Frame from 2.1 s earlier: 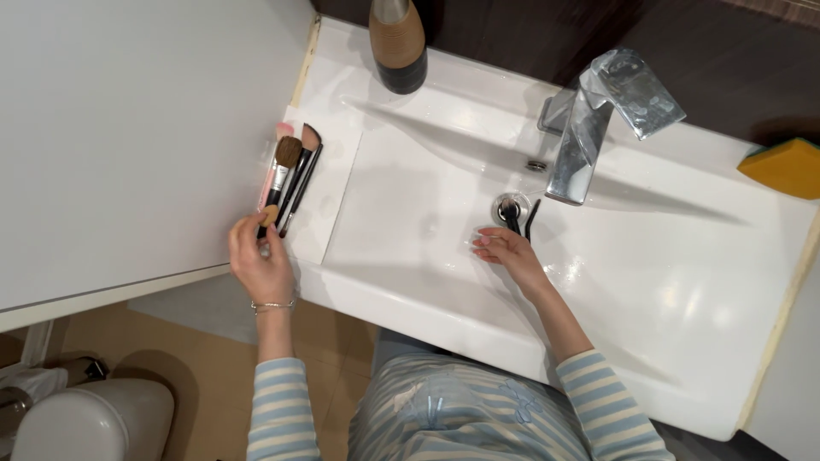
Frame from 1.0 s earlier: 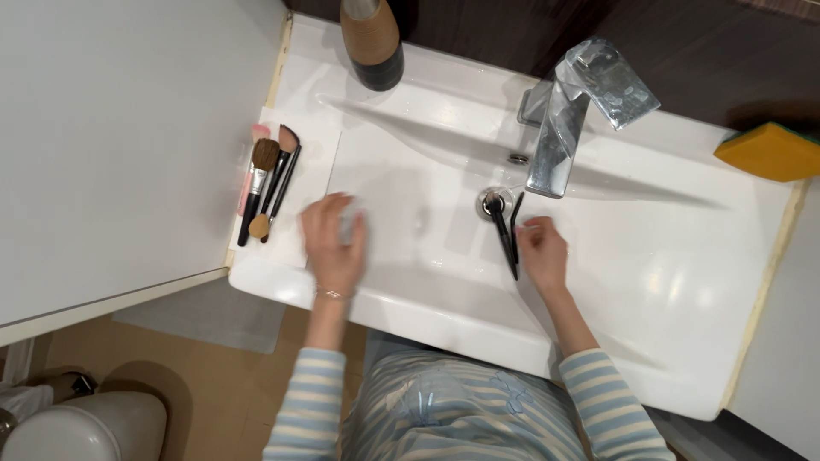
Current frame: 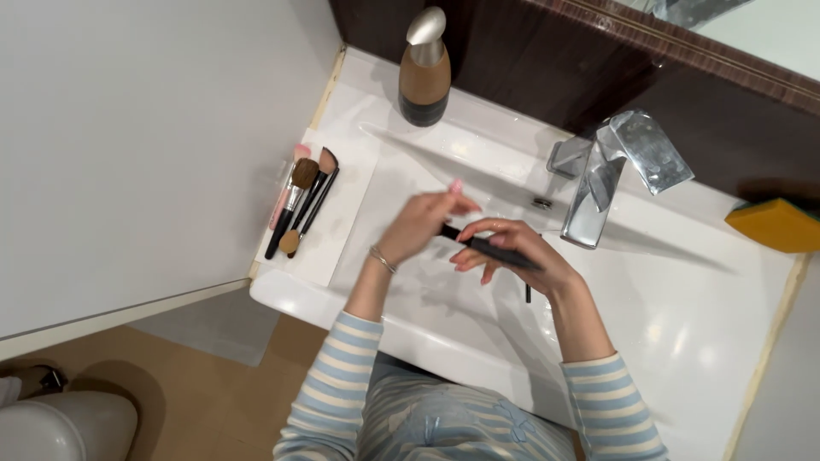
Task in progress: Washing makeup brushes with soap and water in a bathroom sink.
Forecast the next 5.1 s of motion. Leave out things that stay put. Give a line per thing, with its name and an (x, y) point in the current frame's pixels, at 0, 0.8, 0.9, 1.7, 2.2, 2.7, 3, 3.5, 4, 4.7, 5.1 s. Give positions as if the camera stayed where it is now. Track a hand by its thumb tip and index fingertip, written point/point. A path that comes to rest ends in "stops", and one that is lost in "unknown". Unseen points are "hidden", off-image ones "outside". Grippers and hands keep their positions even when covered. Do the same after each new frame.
black makeup brush with tapered handle: (487, 248) (500, 211) (499, 208) (437, 29) (512, 152) (586, 272) (617, 274) (623, 260) (612, 275) (612, 277) (625, 254)
left hand: (455, 188)/(473, 205) (445, 198)/(473, 205) (442, 197)/(457, 204) (339, 43)/outside (344, 72)/(383, 32) (454, 213)/(504, 215) (477, 221)/(530, 228) (468, 208)/(539, 219) (463, 206)/(524, 201) (461, 203)/(522, 195) (466, 202)/(532, 195)
right hand: (496, 240)/(466, 237) (480, 227)/(493, 236) (476, 211)/(498, 226) (443, 56)/(425, 2) (469, 52)/(475, 8) (536, 278)/(543, 266) (553, 274)/(544, 270) (560, 260)/(557, 261) (536, 274)/(533, 283) (552, 273)/(543, 278) (574, 252)/(565, 251)

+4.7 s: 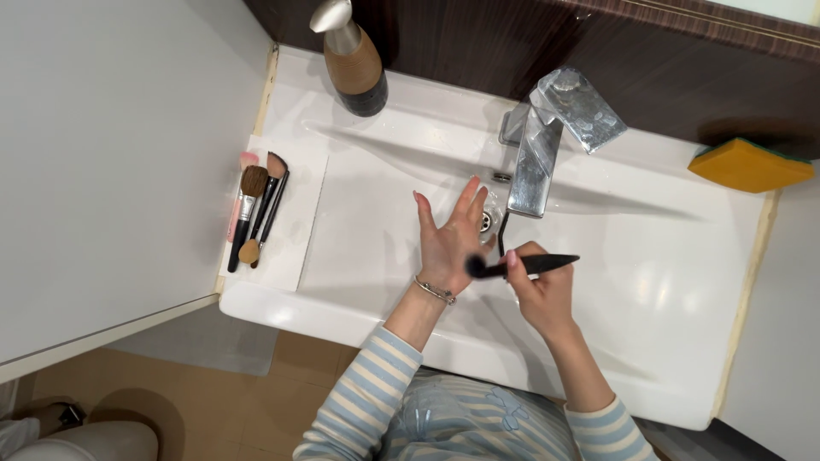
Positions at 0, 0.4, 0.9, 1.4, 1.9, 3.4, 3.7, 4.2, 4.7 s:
black makeup brush with tapered handle: (521, 265) (534, 238) (539, 246) (518, 279) (579, 223) (531, 237) (555, 237) (545, 239) (559, 219)
left hand: (409, 195)/(474, 176) (414, 192)/(484, 175) (432, 192)/(499, 180) (420, 186)/(492, 173) (482, 143)/(560, 173) (466, 152)/(529, 161) (462, 152)/(530, 165) (447, 156)/(519, 174) (440, 150)/(512, 170)
right hand: (508, 253)/(502, 260) (529, 229)/(521, 228) (525, 246)/(522, 235) (503, 277)/(493, 277) (576, 214)/(565, 213) (515, 236)/(509, 225) (546, 235)/(540, 227) (534, 234)/(529, 223) (550, 215)/(542, 208)

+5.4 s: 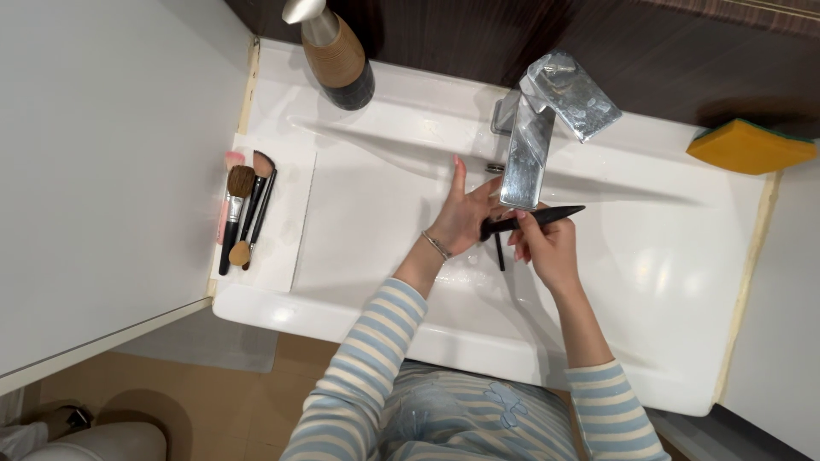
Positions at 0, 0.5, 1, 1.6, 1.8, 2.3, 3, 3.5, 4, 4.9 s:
black makeup brush with tapered handle: (532, 219) (485, 209) (475, 203) (542, 204) (549, 218) (523, 227) (540, 208) (504, 238) (537, 231) (529, 221)
left hand: (453, 157)/(513, 174) (471, 200)/(465, 220) (450, 198)/(450, 217) (497, 192)/(498, 191) (494, 172)/(501, 201) (449, 165)/(504, 175) (447, 155)/(510, 163) (439, 160)/(504, 163) (441, 161)/(508, 172) (507, 197)/(497, 182)
right hand: (521, 212)/(512, 219) (475, 196)/(475, 212) (479, 189)/(471, 198) (557, 189)/(537, 203) (559, 201)/(543, 213) (516, 210)/(519, 242) (530, 193)/(516, 202) (489, 235)/(487, 222) (523, 221)/(526, 209) (546, 216)/(534, 213)

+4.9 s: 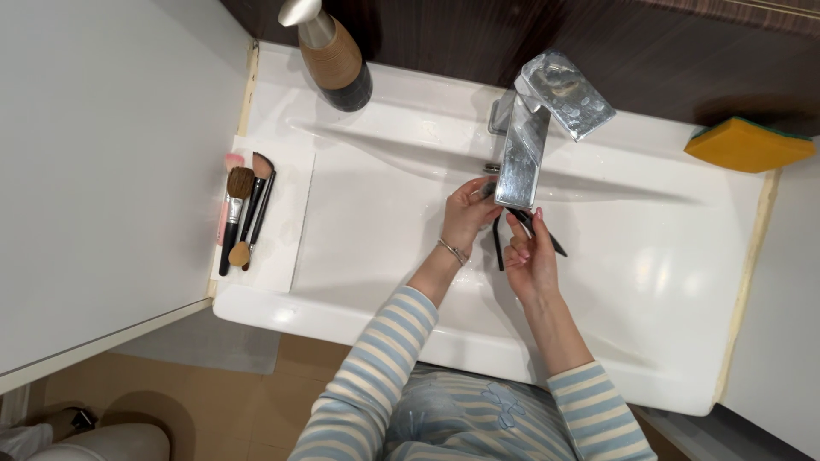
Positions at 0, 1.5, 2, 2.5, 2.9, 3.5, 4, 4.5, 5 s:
black makeup brush with tapered handle: (524, 219) (534, 211) (527, 213) (529, 216) (529, 208) (533, 210) (493, 227) (327, 199) (270, 227)
left hand: (503, 196)/(493, 180) (495, 191)/(500, 202) (503, 212)/(494, 207) (505, 232)/(493, 203) (492, 220)/(494, 211) (511, 219)/(495, 218) (477, 260)/(460, 196) (439, 279)/(421, 240) (432, 256)/(412, 216)
right hand: (541, 214)/(529, 211) (551, 196)/(533, 207) (543, 196)/(534, 216) (539, 199)/(524, 218) (539, 190)/(530, 214) (526, 197)/(512, 225) (477, 233)/(484, 219) (303, 211)/(307, 197) (246, 238)/(263, 238)

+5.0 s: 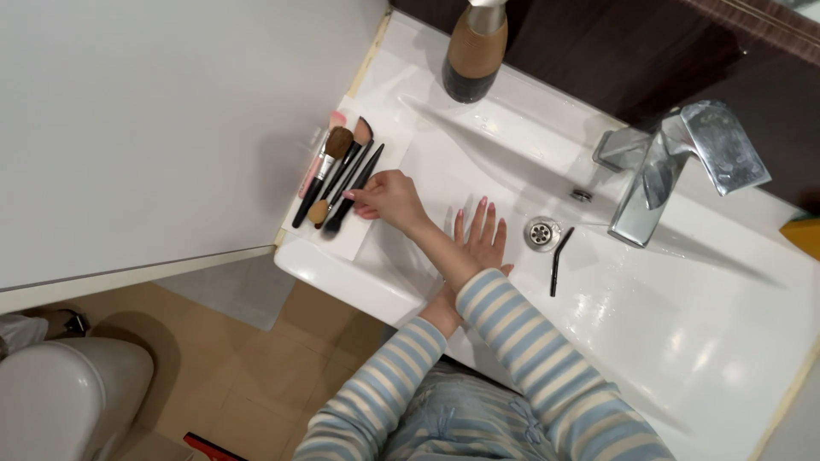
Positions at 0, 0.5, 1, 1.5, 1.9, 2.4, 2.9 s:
black makeup brush with tapered handle: (354, 191) (531, 269) stops
left hand: (512, 266)/(502, 222) (533, 259)/(536, 236) (583, 218)/(589, 228) (573, 212)/(579, 215) (571, 215)/(575, 217) (570, 214)/(581, 217) (570, 212)/(574, 215)
right hand: (349, 195)/(361, 199) (534, 214)/(526, 213) (608, 242)/(598, 241) (563, 259)/(568, 258) stops

